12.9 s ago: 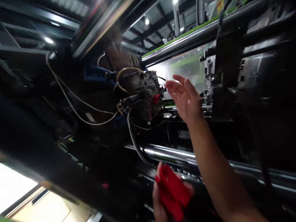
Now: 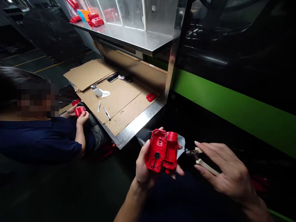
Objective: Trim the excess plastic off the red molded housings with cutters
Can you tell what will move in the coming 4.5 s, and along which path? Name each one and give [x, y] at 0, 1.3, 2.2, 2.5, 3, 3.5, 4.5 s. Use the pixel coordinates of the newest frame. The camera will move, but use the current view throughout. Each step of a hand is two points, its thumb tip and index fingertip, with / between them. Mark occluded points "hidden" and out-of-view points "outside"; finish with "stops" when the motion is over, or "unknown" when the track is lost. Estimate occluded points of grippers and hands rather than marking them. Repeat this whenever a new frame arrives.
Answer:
red molded housing: [162, 152] [169, 147] [163, 140] [171, 142] [175, 142] [176, 141] [179, 145]
cream-handled cutters: [198, 157] [196, 153] [213, 142] [200, 140] [185, 138] [185, 140] [186, 144]
left hand: [149, 138]/[163, 128] [162, 137]/[166, 126] [154, 128]/[166, 121] [162, 133]/[163, 123] [173, 140]/[167, 124] [175, 140]/[169, 126] [178, 145]/[171, 132]
right hand: [198, 163]/[199, 144] [200, 154]/[198, 144] [214, 148]/[208, 137] [200, 146]/[199, 132] [185, 141]/[186, 130] [185, 144]/[185, 131] [187, 147]/[186, 144]

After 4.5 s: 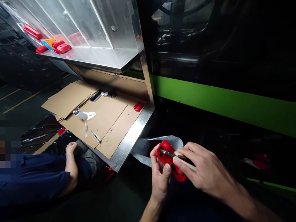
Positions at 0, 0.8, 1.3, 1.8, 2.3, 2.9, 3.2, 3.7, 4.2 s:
red molded housing: [170, 160] [180, 173] [155, 162] [171, 171] [172, 196] [172, 196] [174, 197] [176, 198] [181, 199]
cream-handled cutters: [177, 157] [185, 162] [214, 130] [195, 174] [184, 181] [170, 191] [172, 190] [173, 191] [176, 193]
left hand: [168, 162]/[160, 146] [181, 166]/[178, 152] [144, 152]/[153, 141] [158, 154]/[179, 146] [164, 164]/[187, 183] [167, 168]/[180, 182] [168, 167]/[180, 184] [171, 170]/[190, 193] [174, 169]/[188, 188]
right hand: [178, 161]/[177, 157] [183, 158]/[182, 158] [206, 137]/[208, 133] [203, 183]/[187, 159] unknown

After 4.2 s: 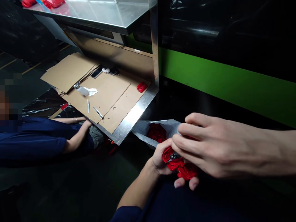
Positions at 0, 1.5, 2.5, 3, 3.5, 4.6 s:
red molded housing: [179, 163] [162, 130] [98, 94] [59, 109] stops
red molded housing: [142, 87] [142, 87] [142, 87] [141, 87] [155, 125] [164, 134]
cream-handled cutters: [177, 155] [222, 118] hidden hidden hidden [208, 127]
left hand: [176, 138]/[187, 155] [147, 123]/[164, 110] [110, 95]/[108, 93] [95, 96]/[103, 97] [139, 107]/[160, 105] [144, 116]/[162, 105]
right hand: [182, 176]/[184, 151] [215, 117]/[220, 116] unknown

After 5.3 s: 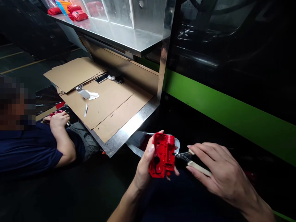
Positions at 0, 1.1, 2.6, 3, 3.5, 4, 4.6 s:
red molded housing: [162, 155] [163, 153] [165, 153] [162, 148] [169, 163] [186, 189] [195, 205]
cream-handled cutters: [190, 159] [195, 148] [180, 154] [179, 156] [197, 155] [201, 179] [225, 201]
left hand: [154, 144]/[162, 131] [161, 147]/[162, 133] [164, 155]/[161, 135] [169, 162]/[160, 136] [172, 159]/[170, 145] [193, 187]/[190, 166] outside/[206, 194]
right hand: [191, 165]/[190, 148] [200, 154]/[191, 146] [178, 157]/[179, 145] [176, 160]/[177, 148] [182, 160]/[188, 150] [195, 171]/[193, 170] [212, 201]/[216, 203]

